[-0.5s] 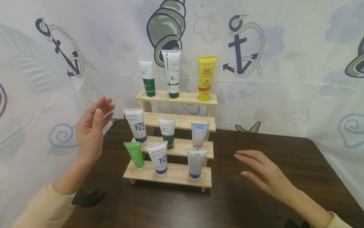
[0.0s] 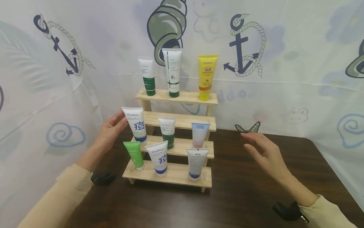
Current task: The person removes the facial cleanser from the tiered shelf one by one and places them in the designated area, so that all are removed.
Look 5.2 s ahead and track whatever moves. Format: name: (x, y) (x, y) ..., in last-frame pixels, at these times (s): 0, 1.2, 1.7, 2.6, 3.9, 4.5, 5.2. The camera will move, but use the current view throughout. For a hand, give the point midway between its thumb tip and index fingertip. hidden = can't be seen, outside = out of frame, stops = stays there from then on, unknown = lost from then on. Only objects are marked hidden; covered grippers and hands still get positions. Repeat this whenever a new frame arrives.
yellow cleanser tube: (206, 77) (206, 77) (207, 78) (207, 78) (247, 112) (238, 138) (237, 145)
left hand: (123, 114) (131, 119) stops
right hand: (238, 140) (213, 77) (206, 75) (204, 76) (244, 109) (234, 133) (234, 140)

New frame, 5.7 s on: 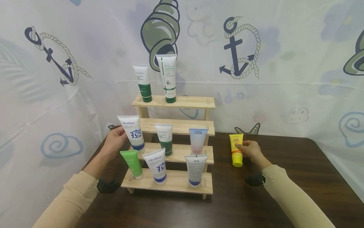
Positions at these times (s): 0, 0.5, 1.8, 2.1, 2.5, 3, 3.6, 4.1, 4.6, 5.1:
right hand: (234, 144) (234, 145) (234, 146) (234, 146) (236, 146) (242, 134) (233, 98) (203, 78) (180, 71) (172, 68)

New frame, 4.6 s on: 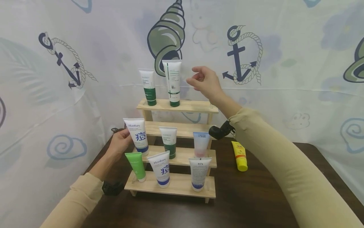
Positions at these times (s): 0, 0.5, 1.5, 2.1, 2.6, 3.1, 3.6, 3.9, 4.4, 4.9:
tall white tube with green stripes and cap: (173, 83) (174, 83) (174, 84) (186, 80) (224, 84) (260, 116) (262, 143) (261, 151) (260, 155) (258, 156)
right hand: (185, 75) (177, 73) (172, 75) (184, 71) (223, 74) (259, 106) (259, 133) (257, 140) (257, 145) (255, 147)

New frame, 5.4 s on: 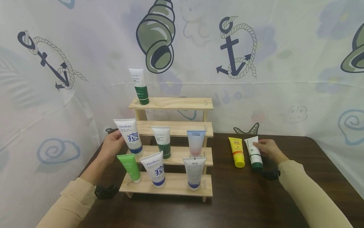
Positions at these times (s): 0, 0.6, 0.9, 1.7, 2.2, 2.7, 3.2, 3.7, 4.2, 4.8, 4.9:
right hand: (251, 143) (252, 144) (253, 145) (261, 129) (247, 105) (212, 85) (171, 70) (150, 71) (140, 72) (137, 73) (136, 74)

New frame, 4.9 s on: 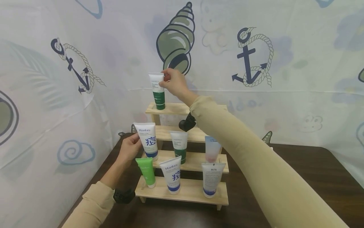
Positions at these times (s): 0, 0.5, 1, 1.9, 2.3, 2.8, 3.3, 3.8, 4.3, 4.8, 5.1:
white and dark green cleanser tube: (158, 91) (159, 92) (172, 83) (255, 99) (279, 120) (298, 141) (295, 150) (293, 159) stops
right hand: (156, 79) (156, 81) (170, 73) (253, 88) (276, 110) (294, 132) unknown

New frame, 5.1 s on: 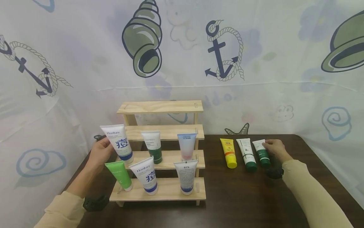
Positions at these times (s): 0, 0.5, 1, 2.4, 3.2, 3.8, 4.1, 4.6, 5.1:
pale blue and pink cleanser tube: (187, 146) (187, 146) (187, 146) (187, 146) (187, 146) (187, 145) (187, 145) (192, 143) (212, 138)
right hand: (260, 143) (261, 145) (264, 143) (204, 131) (190, 137) (187, 138) (187, 139) (193, 137) (214, 131)

